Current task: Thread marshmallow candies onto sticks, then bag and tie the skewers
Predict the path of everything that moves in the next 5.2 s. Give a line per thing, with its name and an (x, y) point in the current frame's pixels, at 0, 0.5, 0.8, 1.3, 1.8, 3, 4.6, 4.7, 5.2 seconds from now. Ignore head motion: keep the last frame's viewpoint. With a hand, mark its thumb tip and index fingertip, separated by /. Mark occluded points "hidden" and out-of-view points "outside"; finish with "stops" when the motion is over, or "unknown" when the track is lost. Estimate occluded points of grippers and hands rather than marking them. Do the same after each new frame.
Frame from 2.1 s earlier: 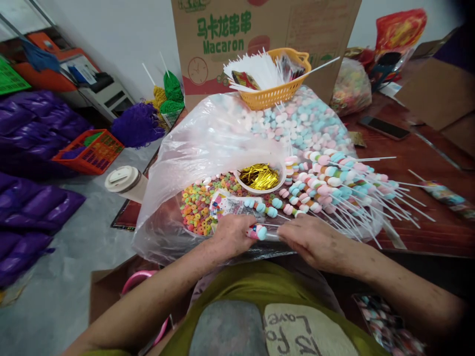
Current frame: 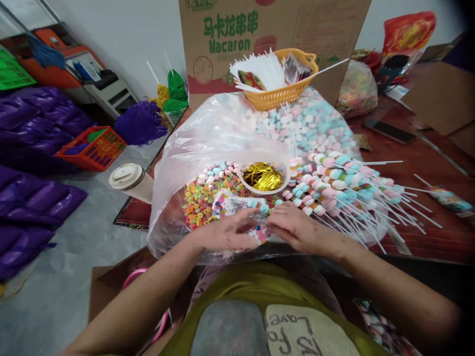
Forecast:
marshmallow skewer in printed clear bag: (252, 237) (243, 236) (244, 241) (249, 251) (241, 266) (235, 237) (228, 238) (229, 238) (235, 247)
gold twist tie: hidden hidden hidden hidden hidden hidden hidden (262, 174) (238, 224)
left hand: (262, 249)/(266, 220) (249, 222)/(246, 235) (248, 228)/(244, 242) (259, 235)/(260, 253) unknown
right hand: (268, 230)/(271, 237) (259, 220)/(258, 210) (274, 209)/(277, 216) (253, 226)/(255, 234) (265, 247)/(256, 242) (255, 194)/(256, 201) (256, 170)/(253, 169) (262, 170)/(261, 174) (244, 227)/(234, 218)

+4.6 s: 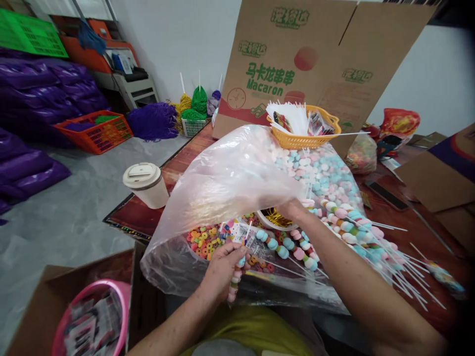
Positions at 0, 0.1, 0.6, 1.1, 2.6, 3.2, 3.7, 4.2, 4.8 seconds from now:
marshmallow skewer in printed clear bag: (237, 271) (238, 271) (245, 284) (250, 282) (225, 244) hidden hidden hidden hidden
printed clear candy bag: hidden hidden hidden hidden hidden (253, 234) (251, 230) (277, 241) (280, 260)
gold twist tie: hidden (276, 206) (252, 257) (257, 263) (228, 280) hidden hidden hidden hidden
left hand: (247, 247)/(245, 255) (248, 246)/(246, 254) (253, 260)/(252, 267) (257, 264)/(254, 277) (239, 276)/(242, 267) (274, 265)/(264, 270) (240, 228)/(238, 234) (273, 253)/(262, 246) (282, 271)/(276, 258)
right hand: (271, 201)/(267, 199) (278, 202)/(275, 206) (259, 263)/(248, 249) (263, 266)/(263, 249) (231, 287)/(235, 302) unknown

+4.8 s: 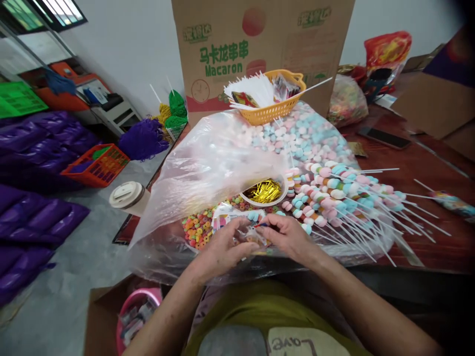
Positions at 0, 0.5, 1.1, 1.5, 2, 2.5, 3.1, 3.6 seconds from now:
blue marshmallow skewer: (260, 216) (260, 216) (260, 216) (260, 216) (284, 214) (285, 244) (297, 229) (284, 248)
printed clear candy bag: (252, 235) (251, 241) (251, 245) (252, 243) (240, 239) stops
left hand: (259, 245)/(256, 234) (254, 236)/(247, 252) (245, 245)/(242, 261) (246, 245)/(245, 256) (224, 239)/(228, 252) (228, 236)/(232, 243) (228, 234)/(233, 246) (228, 233)/(229, 241)
right hand: (255, 228)/(259, 236) (258, 235)/(260, 239) (269, 230)/(281, 247) (270, 230)/(279, 249) (305, 228)/(300, 230) (336, 257)/(318, 251) (341, 255)/(327, 246) (337, 265)/(323, 259)

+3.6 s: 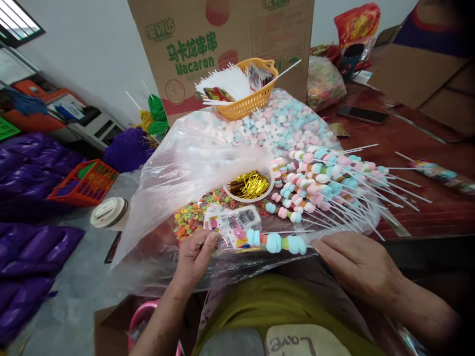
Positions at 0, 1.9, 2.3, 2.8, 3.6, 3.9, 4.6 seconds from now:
blue marshmallow skewer: (275, 242) (269, 250) (266, 251) (258, 257) (261, 260) (263, 254) (251, 260)
printed clear candy bag: (229, 239) (240, 255) (246, 257) (242, 259) (247, 266) (255, 256) (244, 263)
left hand: (216, 236)/(220, 244) (240, 245)/(243, 243) (258, 294)/(254, 277) (262, 287)/(257, 272) (281, 298)/(271, 274) (271, 280)/(273, 239) (262, 309)/(262, 278)

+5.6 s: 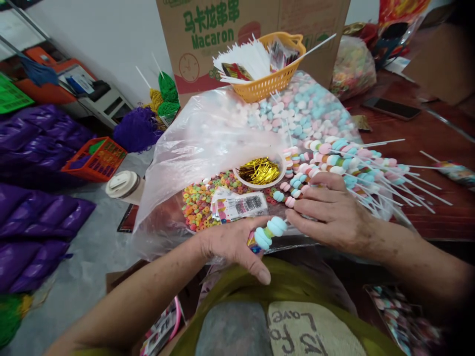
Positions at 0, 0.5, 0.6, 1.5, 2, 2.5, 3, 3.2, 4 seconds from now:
blue marshmallow skewer: (263, 236) (259, 226) (257, 226) (257, 225) (256, 233) (257, 234) (261, 226) (260, 225) (262, 230)
printed clear candy bag: (251, 244) (241, 227) (239, 227) (245, 229) (246, 234) (252, 237) (247, 227) (248, 229) (247, 233)
left hand: (272, 284)/(283, 226) (242, 235)/(244, 207) (237, 234)/(239, 223) (250, 237)/(248, 231) (253, 239)/(250, 234) (268, 250)/(261, 231) (241, 229)/(237, 223) (250, 237)/(243, 224) (256, 253)/(256, 227)
right hand: (297, 217)/(291, 221) (286, 223)/(287, 228) (284, 222)/(285, 226) (286, 220)/(285, 227) (286, 232)/(286, 238) (277, 228)/(277, 233) (290, 224)/(291, 227) (288, 218)/(290, 222) (301, 228)/(293, 232)

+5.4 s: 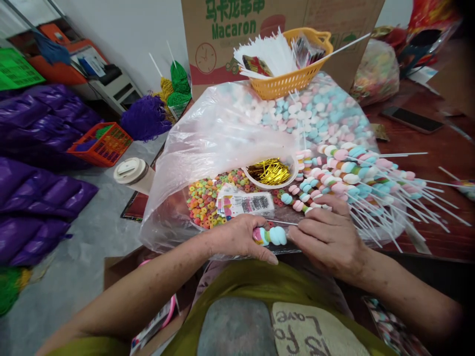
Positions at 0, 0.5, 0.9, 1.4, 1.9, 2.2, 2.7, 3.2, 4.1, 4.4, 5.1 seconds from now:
blue marshmallow skewer: (264, 236) (263, 236) (263, 237) (260, 234) (258, 232) (261, 247) (265, 241) (260, 248) (254, 265) (254, 267) (264, 234)
printed clear candy bag: (258, 236) (254, 236) (257, 238) (252, 235) (252, 233) (251, 250) (258, 242) (248, 251) (243, 271) (244, 271) (259, 236)
left hand: (280, 266)/(274, 242) (260, 251)/(255, 240) (277, 267)/(275, 238) (251, 259)/(255, 248) (259, 246)/(253, 230) (259, 274)/(266, 259) (274, 255)/(266, 242) (265, 238)/(270, 241) (259, 258)/(263, 260) (258, 257)/(258, 260) (256, 249)/(253, 228)
right hand: (294, 234)/(289, 237) (291, 235)/(291, 240) (286, 231)/(284, 234) (292, 229)/(289, 232) (281, 229)/(281, 236) (298, 243)/(292, 246) (296, 239)/(286, 240) (298, 240)/(290, 241) (292, 248)/(286, 252) (293, 248)/(288, 253) (290, 229)/(288, 232)

